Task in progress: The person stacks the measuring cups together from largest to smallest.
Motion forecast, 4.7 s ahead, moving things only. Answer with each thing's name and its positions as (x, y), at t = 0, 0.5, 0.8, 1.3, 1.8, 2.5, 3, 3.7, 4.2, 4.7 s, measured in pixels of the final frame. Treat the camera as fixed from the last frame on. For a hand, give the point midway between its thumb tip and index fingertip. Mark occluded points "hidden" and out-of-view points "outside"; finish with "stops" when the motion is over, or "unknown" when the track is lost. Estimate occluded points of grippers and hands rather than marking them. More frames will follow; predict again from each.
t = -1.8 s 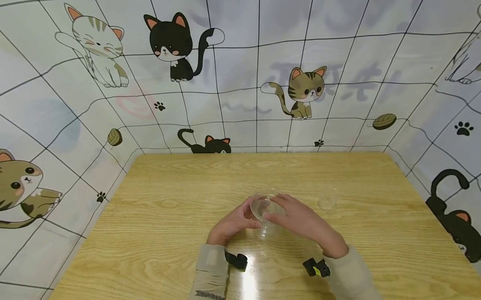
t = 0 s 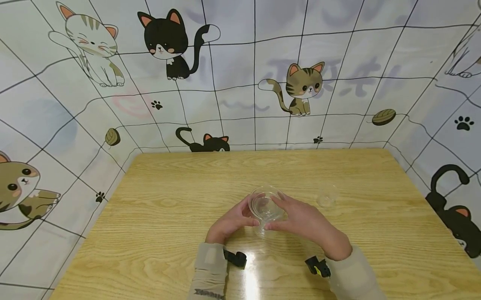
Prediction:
right hand: (271, 212) (271, 210) (272, 208) (272, 208) (271, 210) (283, 203) (299, 193) (331, 176) (339, 177) (335, 184)

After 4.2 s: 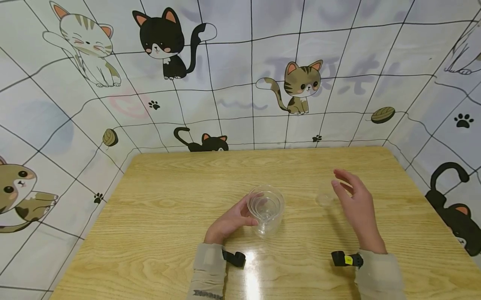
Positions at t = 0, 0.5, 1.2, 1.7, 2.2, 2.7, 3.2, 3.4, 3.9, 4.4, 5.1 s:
right hand: (338, 176) (334, 183) (333, 187) (334, 190) (333, 189) (332, 190) (331, 190) (332, 190) (334, 189) stops

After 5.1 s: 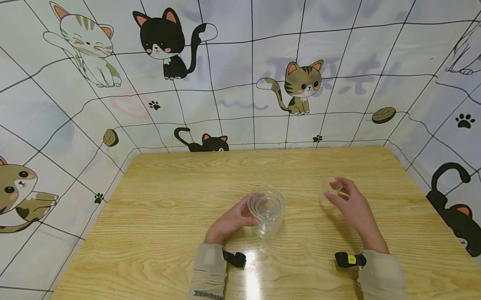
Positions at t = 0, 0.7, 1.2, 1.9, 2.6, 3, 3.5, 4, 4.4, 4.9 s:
small clear plastic measuring cup: (331, 188) (334, 184) (332, 181) (327, 181) (319, 182) (313, 184) (307, 185) (297, 189) (291, 191) (281, 194)
right hand: (335, 186) (336, 179) (335, 180) (328, 177) (318, 178) (315, 179) (310, 180) (299, 184) (293, 188) (283, 193)

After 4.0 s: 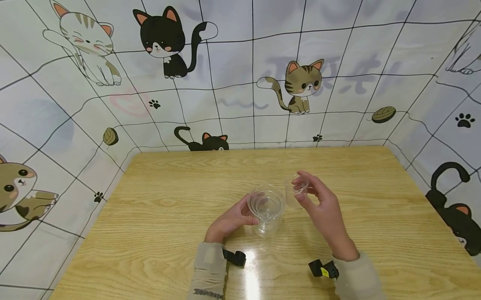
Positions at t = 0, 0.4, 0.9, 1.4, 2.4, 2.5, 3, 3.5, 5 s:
small clear plastic measuring cup: (298, 188) (291, 190) (281, 193) (272, 198) stops
right hand: (299, 184) (293, 187) (284, 192) (275, 196) (269, 199) stops

